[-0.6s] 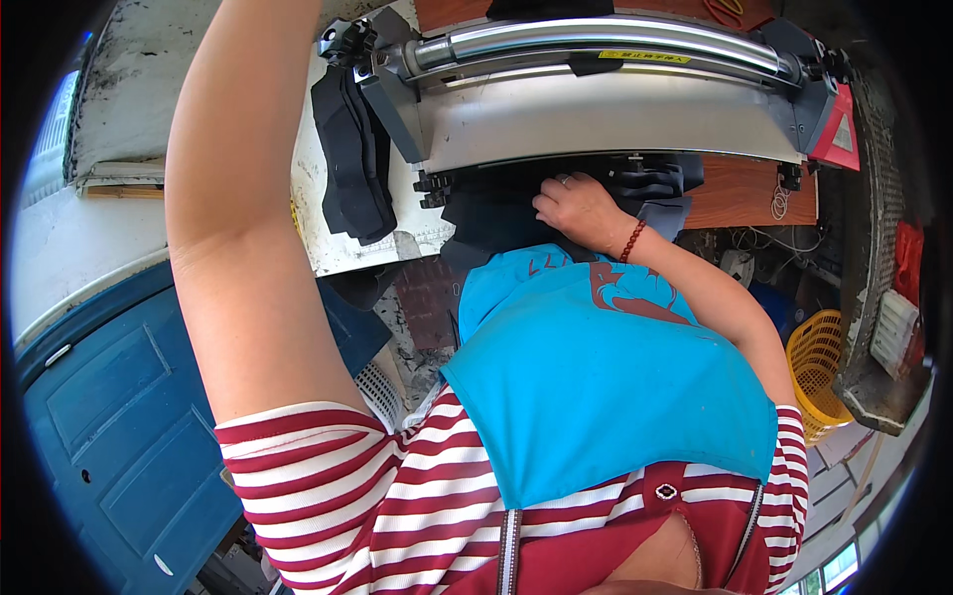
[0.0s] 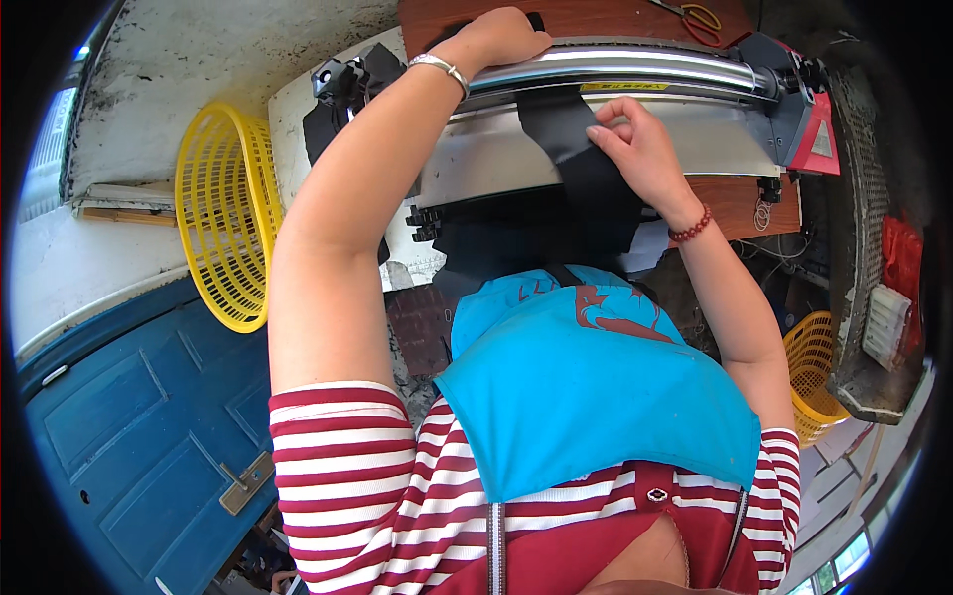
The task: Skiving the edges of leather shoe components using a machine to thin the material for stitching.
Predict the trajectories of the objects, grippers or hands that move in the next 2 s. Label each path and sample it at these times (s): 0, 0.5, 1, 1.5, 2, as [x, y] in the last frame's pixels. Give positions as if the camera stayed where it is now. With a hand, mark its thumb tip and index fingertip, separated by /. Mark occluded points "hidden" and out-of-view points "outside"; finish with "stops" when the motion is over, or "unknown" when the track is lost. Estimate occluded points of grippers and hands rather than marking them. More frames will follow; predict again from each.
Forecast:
black leather strip: [524, 21] [513, 39] [458, 26] [291, 56] [343, 183]
black leather strip: [585, 167] [592, 117] [548, 22] [297, 59] [340, 183]
left hand: [540, 42]/[517, 56] outside outside [252, 114]/[260, 85] [349, 260]/[348, 244]
right hand: [589, 135]/[596, 126] [561, 239]/[562, 226] [551, 257]/[554, 256] [552, 257]/[556, 253] [559, 251]/[548, 239]

